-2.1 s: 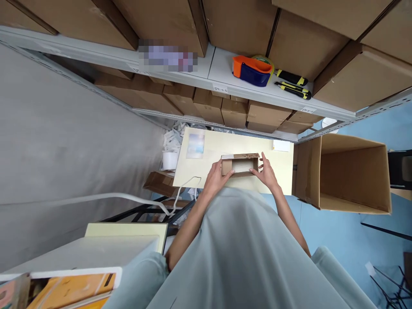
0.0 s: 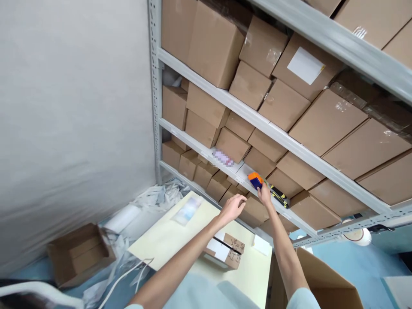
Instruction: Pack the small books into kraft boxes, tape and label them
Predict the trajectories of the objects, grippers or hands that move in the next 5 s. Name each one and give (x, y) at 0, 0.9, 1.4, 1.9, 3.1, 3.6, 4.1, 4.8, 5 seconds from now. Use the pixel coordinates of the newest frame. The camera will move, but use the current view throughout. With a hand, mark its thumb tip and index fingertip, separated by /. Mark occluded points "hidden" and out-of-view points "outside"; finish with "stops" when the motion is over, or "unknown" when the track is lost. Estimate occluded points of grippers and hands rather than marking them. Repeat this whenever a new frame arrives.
orange and blue tape dispenser: (256, 180) (249, 228) (249, 232) (255, 235) (252, 248) (236, 277) (236, 262) (236, 246) (234, 246)
left hand: (243, 203)/(247, 202) (236, 228)/(239, 219) (233, 228)/(239, 219) (235, 233)/(243, 232) (233, 240)/(238, 243) (221, 257)/(218, 265) (218, 243)/(212, 248) (212, 237)/(209, 239) (212, 240)/(209, 241)
right hand: (258, 188)/(259, 184) (241, 235)/(241, 230) (247, 239)/(246, 242) (252, 241)/(251, 244) (253, 253)/(248, 258) (237, 288)/(242, 285) unknown

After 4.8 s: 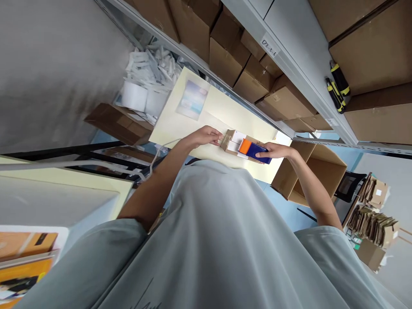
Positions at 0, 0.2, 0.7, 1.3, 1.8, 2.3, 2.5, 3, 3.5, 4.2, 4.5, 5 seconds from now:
small kraft box: (237, 144) (237, 144) (238, 145) (245, 148) (245, 148) (246, 151) (247, 153) (243, 152) (243, 153) (241, 156) (253, 163) (248, 173)
orange and blue tape dispenser: (255, 151) (253, 151) (254, 153) (254, 153) (253, 153) (269, 162) (283, 170) (286, 175) (281, 174) (268, 170) (276, 161) (311, 59)
left hand: (226, 139)/(222, 139) (227, 139)/(223, 139) (226, 139)/(226, 138) (232, 140)/(233, 136) (233, 139)/(231, 136) (232, 141)/(232, 138) (232, 141)/(231, 138) (228, 143)/(227, 140) (227, 144)/(226, 141) (227, 149)/(225, 146) (246, 150)/(247, 142) (308, 101)/(327, 79)
right hand: (255, 158)/(259, 159) (252, 158)/(258, 159) (252, 159)/(258, 160) (251, 160)/(254, 159) (250, 160)/(253, 158) (268, 169)/(272, 170) (284, 177)/(287, 179) (288, 181)/(289, 181) (277, 177)/(282, 181) (264, 173)/(264, 172) (274, 165)/(278, 165) (315, 83)/(315, 73)

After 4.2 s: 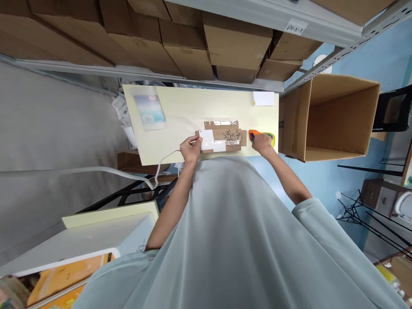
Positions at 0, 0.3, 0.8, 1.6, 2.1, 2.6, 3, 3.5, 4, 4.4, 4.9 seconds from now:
small kraft box: (220, 137) (221, 138) (201, 153) (208, 141) (217, 140) (219, 136) (216, 111) (218, 127) stops
orange and blue tape dispenser: (261, 138) (261, 123) outside outside stops
left hand: (201, 137)/(199, 135) (210, 129)/(207, 119) outside (190, 127)/(181, 113) (206, 148)/(202, 142) unknown
right hand: (255, 143)/(256, 141) (256, 129)/(263, 126) outside (238, 66)/(238, 49) (236, 141)/(242, 135) (233, 132)/(235, 130) (239, 131)/(241, 123) (238, 128)/(242, 123) (246, 129)/(243, 128) (245, 130)/(247, 124) (238, 129)/(239, 123)

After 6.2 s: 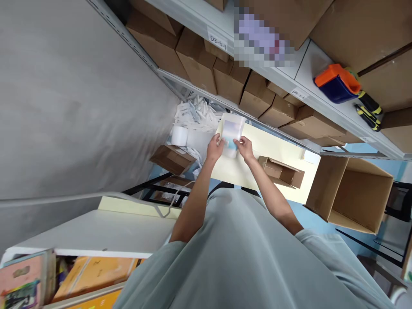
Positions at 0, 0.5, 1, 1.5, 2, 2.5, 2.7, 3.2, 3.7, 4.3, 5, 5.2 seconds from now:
small kraft box: (281, 173) (281, 173) (281, 173) (281, 173) (281, 173) (281, 173) (281, 173) (287, 172) (285, 175) (286, 174) (290, 178) (294, 180)
small pastel book in plastic wrap: (231, 136) (280, 169) (302, 184) (307, 197) (299, 178) (277, 173) (281, 173) (289, 174) (289, 174) hidden hidden hidden
left hand: (226, 139)/(223, 135) (275, 169)/(268, 168) (305, 186)/(296, 183) (305, 186)/(309, 182) (292, 175)/(294, 174) (269, 170)/(272, 171) (272, 170)/(275, 168) (270, 177)/(272, 171) (271, 172)/(270, 159) (270, 168)/(270, 164) (271, 170)/(272, 167) (273, 169)/(275, 166)
right hand: (233, 137)/(236, 141) (285, 172)/(282, 168) (303, 183)/(296, 180) (299, 186)/(293, 183) (298, 177)/(292, 173) (282, 172)/(276, 171) (284, 173)/(280, 169) (298, 170)/(296, 162) (296, 171)/(292, 166) (292, 175)/(290, 173) (293, 179)/(290, 176) (296, 180)/(294, 176)

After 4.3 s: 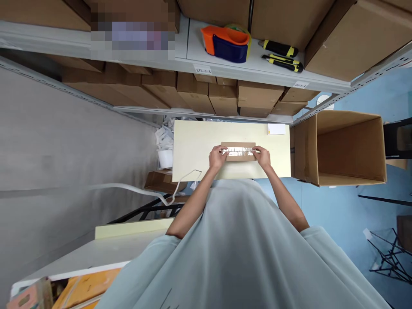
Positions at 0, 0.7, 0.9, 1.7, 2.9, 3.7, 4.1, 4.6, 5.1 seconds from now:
orange and blue tape dispenser: (226, 44) (226, 44) (226, 44) (221, 37) (243, 130) (237, 156) (240, 164) (241, 182) (248, 159)
left hand: (227, 152)/(227, 149) (229, 154)/(230, 150) (226, 151)/(229, 148) (208, 84)/(216, 71) (231, 147)/(232, 141) (207, 155)/(211, 138) (214, 167)/(220, 167) (219, 174)/(221, 176) (206, 155)/(206, 158)
right hand: (254, 151)/(252, 150) (256, 154)/(253, 153) (257, 154)/(255, 151) (228, 55)/(228, 35) (231, 145)/(235, 137) (235, 171)/(241, 159) (242, 177)/(246, 170) (241, 194)/(247, 186) (246, 168)/(254, 165)

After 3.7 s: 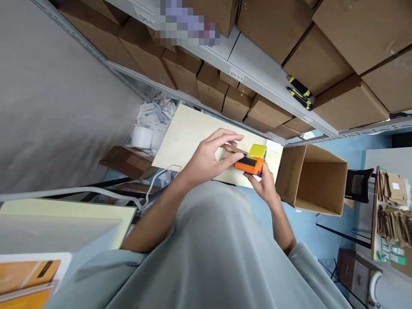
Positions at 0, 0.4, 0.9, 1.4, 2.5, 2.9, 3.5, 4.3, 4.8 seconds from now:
small kraft box: (232, 154) (232, 154) (232, 154) (232, 154) (232, 154) (232, 154) (232, 154) (238, 160) (239, 160)
orange and blue tape dispenser: (252, 161) (250, 169) (240, 187) (253, 167) (253, 154) (254, 154) (248, 158) (248, 160) (249, 162)
left hand: (243, 153)/(244, 140) (241, 165)/(240, 167) (226, 173)/(224, 176) (214, 151)/(211, 155) (218, 148)/(215, 150) (219, 146)/(217, 149) (218, 150)/(215, 152) (223, 155)/(219, 150) (227, 153)/(228, 160)
right hand: (244, 174)/(251, 165) (246, 182)/(251, 176) (240, 198)/(245, 192) (252, 174)/(256, 174) (251, 156)/(256, 160) (252, 156)/(256, 159) (247, 163)/(250, 164) (246, 166)/(251, 167) (248, 169)/(252, 169)

